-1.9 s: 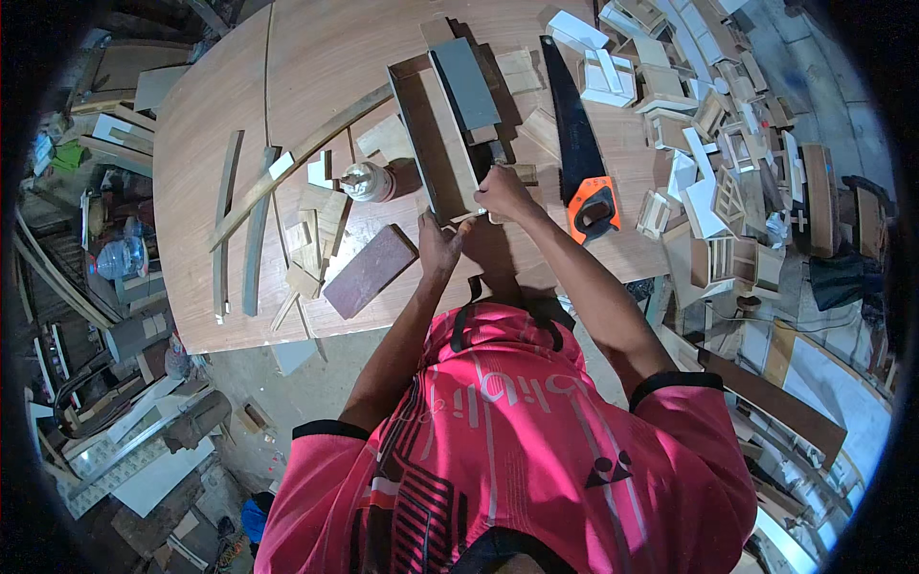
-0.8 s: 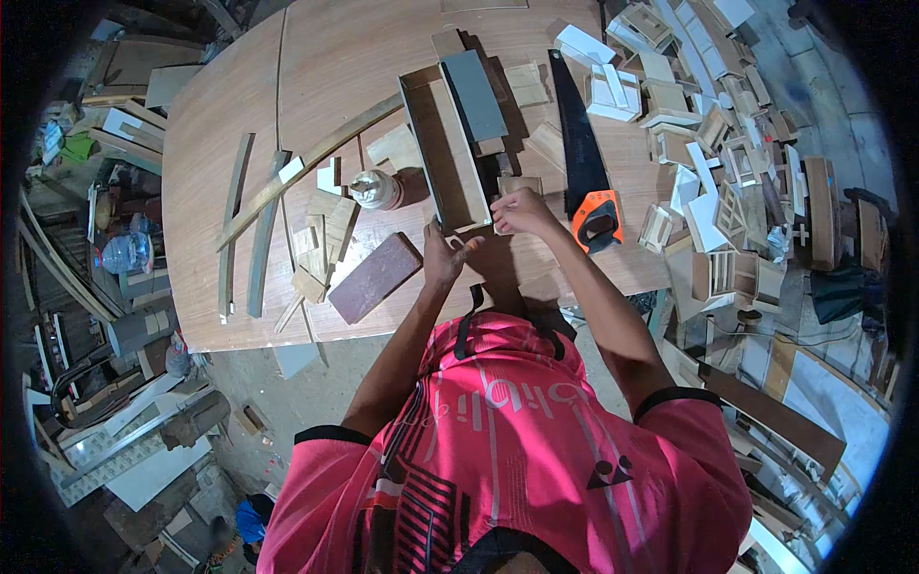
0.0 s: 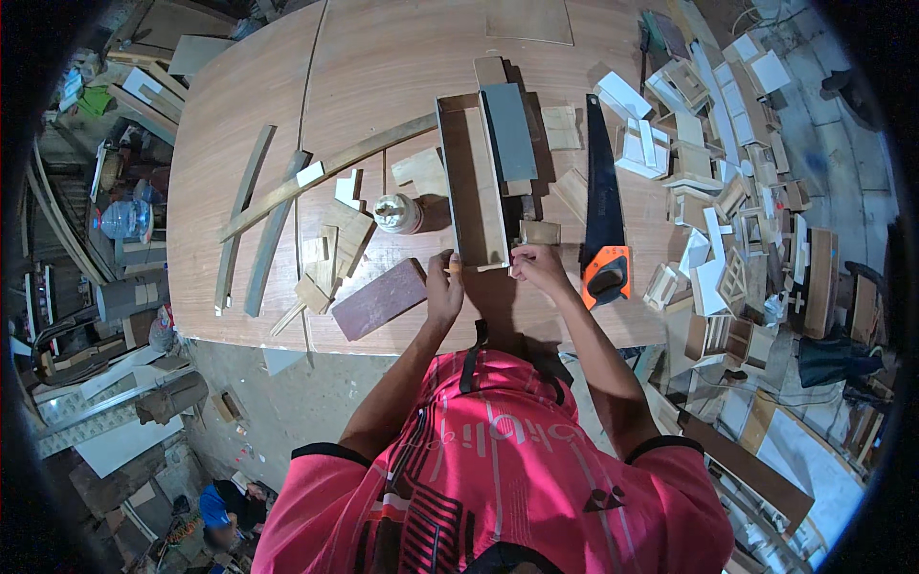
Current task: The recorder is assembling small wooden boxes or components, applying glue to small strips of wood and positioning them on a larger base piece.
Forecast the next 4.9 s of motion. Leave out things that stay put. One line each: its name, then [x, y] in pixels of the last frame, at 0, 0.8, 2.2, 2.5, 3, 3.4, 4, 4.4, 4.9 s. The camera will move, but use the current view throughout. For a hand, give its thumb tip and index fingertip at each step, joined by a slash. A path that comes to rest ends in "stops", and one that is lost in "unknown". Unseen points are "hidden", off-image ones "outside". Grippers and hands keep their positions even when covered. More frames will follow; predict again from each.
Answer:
left hand: [458, 258]/[450, 250] [446, 131]/[431, 132] [439, 121]/[436, 130] [483, 127]/[465, 131] [500, 203]/[441, 160] [511, 260]/[466, 195] [510, 262]/[465, 194] stops
right hand: [517, 259]/[510, 259] [530, 136]/[535, 119] [515, 126]/[524, 114] [515, 130]/[526, 118] [511, 147]/[522, 135] [516, 147]/[526, 135] [516, 135]/[523, 126] [511, 117]/[515, 107] [509, 118]/[515, 107]

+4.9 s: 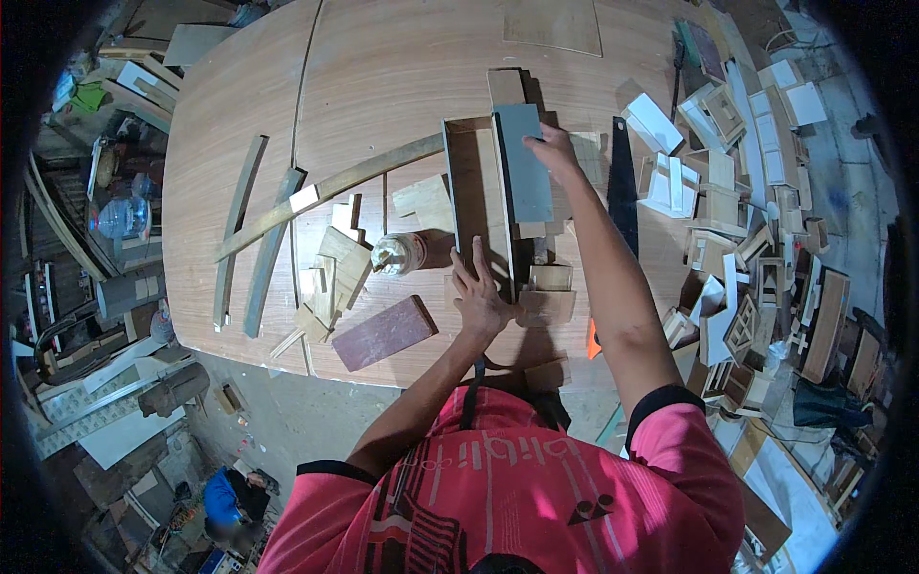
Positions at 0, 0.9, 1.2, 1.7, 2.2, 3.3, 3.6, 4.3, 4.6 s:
left hand: [520, 312]/[477, 239] [519, 312]/[481, 239] [517, 313]/[478, 239] [508, 284]/[454, 239] [427, 322]/[406, 298] [435, 343]/[424, 322] [463, 341]/[459, 327] [471, 183]/[450, 170] [471, 187]/[451, 175]
right hand: [523, 139]/[529, 124] [520, 136]/[524, 123] [514, 135]/[520, 124] [556, 229]/[551, 224] [548, 333]/[546, 313] [614, 308]/[615, 303] [603, 314]/[605, 307] [496, 168]/[508, 149] [499, 163]/[505, 153]

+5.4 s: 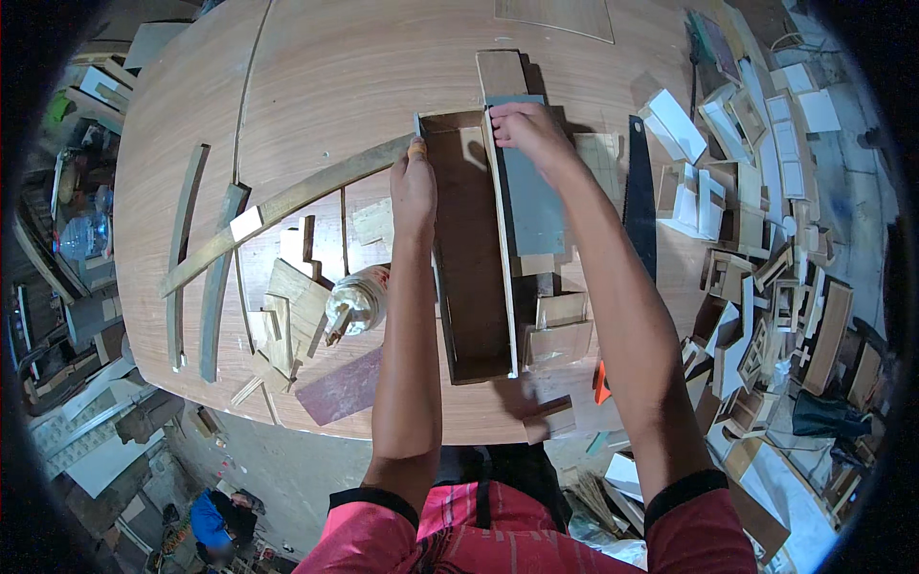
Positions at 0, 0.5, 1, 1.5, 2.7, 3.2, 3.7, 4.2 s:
left hand: [410, 138]/[424, 151] [414, 139]/[434, 143] [424, 156]/[414, 146] [434, 388]/[433, 374] [452, 373]/[441, 335] [455, 370]/[439, 334] stops
right hand: [506, 119]/[490, 118] [510, 117]/[492, 116] [543, 168]/[526, 148] [598, 387]/[596, 379] [507, 366]/[512, 342] [509, 351]/[515, 346] stops

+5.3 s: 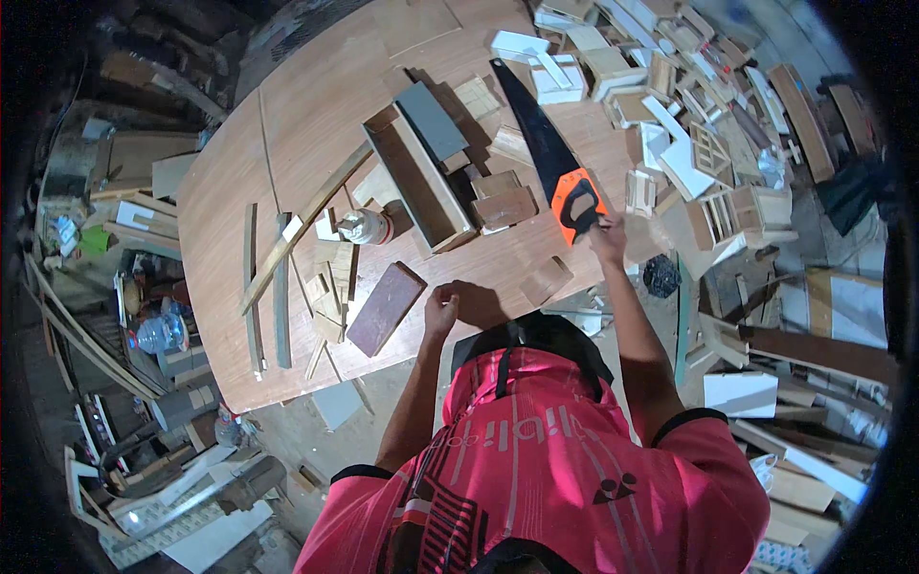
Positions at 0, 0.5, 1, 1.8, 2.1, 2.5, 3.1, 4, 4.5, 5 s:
hand saw with orange handle: [550, 152] [554, 147] [558, 207] [576, 435] [578, 363] [571, 321] [573, 315] [572, 313] [572, 317] [556, 312]
small brown plywood piece: [546, 280] [546, 280] [553, 281] [570, 282] [583, 282] [574, 258] [570, 253] [569, 253] [571, 256] [586, 261]
left hand: [456, 294]/[453, 287] [537, 299]/[525, 269] [538, 310]/[536, 267] [550, 301]/[579, 266] [573, 308]/[590, 277] [595, 280]/[601, 269] [592, 284]/[601, 271] [593, 282]/[603, 269] [592, 283]/[600, 272] [597, 283]/[597, 279]
right hand: [592, 219]/[601, 215] [587, 199]/[598, 202] [574, 281]/[588, 279] [540, 464]/[545, 467] [558, 368]/[560, 372] [586, 312]/[574, 322] [592, 300]/[585, 307] [588, 299]/[579, 311] [592, 302]/[586, 306] [599, 309]/[591, 329]

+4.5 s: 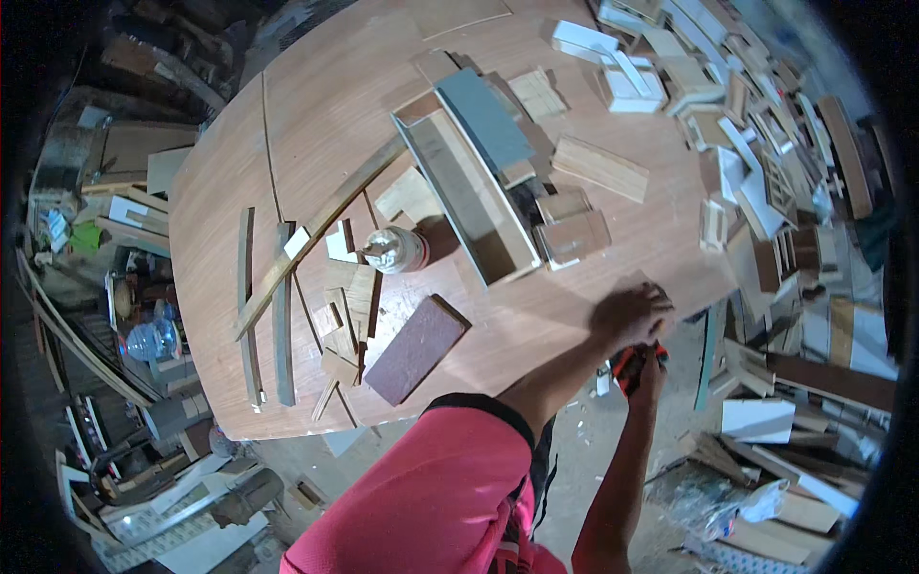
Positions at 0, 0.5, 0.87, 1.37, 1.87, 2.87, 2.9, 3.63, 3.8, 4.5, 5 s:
hand saw with orange handle: [632, 362] [636, 376] [638, 383] [625, 369] [651, 354] [727, 393] [728, 394] [724, 396] [728, 388] [714, 371] [727, 354]
small brown plywood piece: [638, 293] [650, 297] [652, 300] [643, 291] [664, 302] [670, 299] [671, 302] [669, 303] [676, 312] [676, 311] [673, 297]
left hand: [659, 325]/[668, 312] [663, 324]/[663, 320] [667, 322]/[667, 321] [654, 322]/[658, 316] [675, 313]/[675, 304] [678, 304]/[678, 291] [679, 303]/[678, 290] [678, 303]/[675, 294] [685, 314]/[681, 306] [687, 312]/[681, 306] [682, 300]/[675, 294]
right hand: [651, 343]/[642, 346] [659, 352]/[651, 376] [659, 358]/[648, 379] [642, 343]/[633, 355] [646, 357]/[643, 360] [681, 428]/[699, 423] [680, 428]/[699, 423] [669, 437]/[688, 430] [686, 411]/[695, 410] [681, 381]/[680, 389] [704, 360]/[708, 359]

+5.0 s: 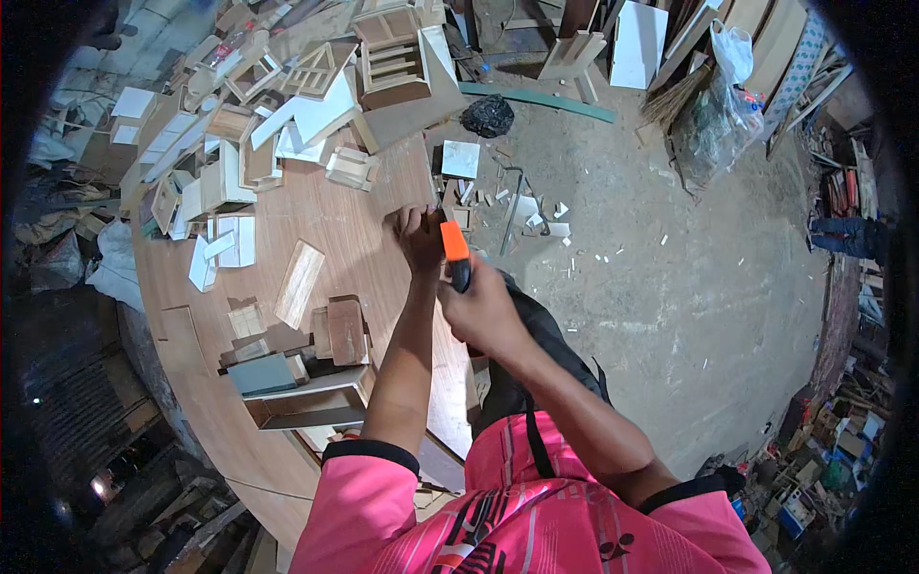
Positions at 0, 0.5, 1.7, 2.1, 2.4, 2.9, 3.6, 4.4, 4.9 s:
hand saw with orange handle: [448, 230] [462, 196] [453, 197] [452, 192] [454, 191] [450, 189] [461, 206] [472, 262] [466, 238]
small brown plywood piece: [429, 220] hidden hidden hidden hidden hidden [439, 218] [443, 264] [435, 240]
left hand: [434, 209]/[429, 214] [458, 209]/[449, 201] [453, 212]/[444, 205] [462, 220]/[446, 210] [467, 216]/[450, 207] [456, 210]/[446, 205] [463, 211]/[456, 208] [474, 260]/[463, 249] [468, 238]/[455, 224]
right hand: [441, 276]/[446, 261] [441, 210]/[448, 212] [441, 215]/[441, 207] [430, 195]/[435, 202] [439, 198]/[443, 200] [432, 205]/[437, 210] [448, 232]/[456, 217] [464, 281]/[473, 263] [459, 262]/[465, 245]

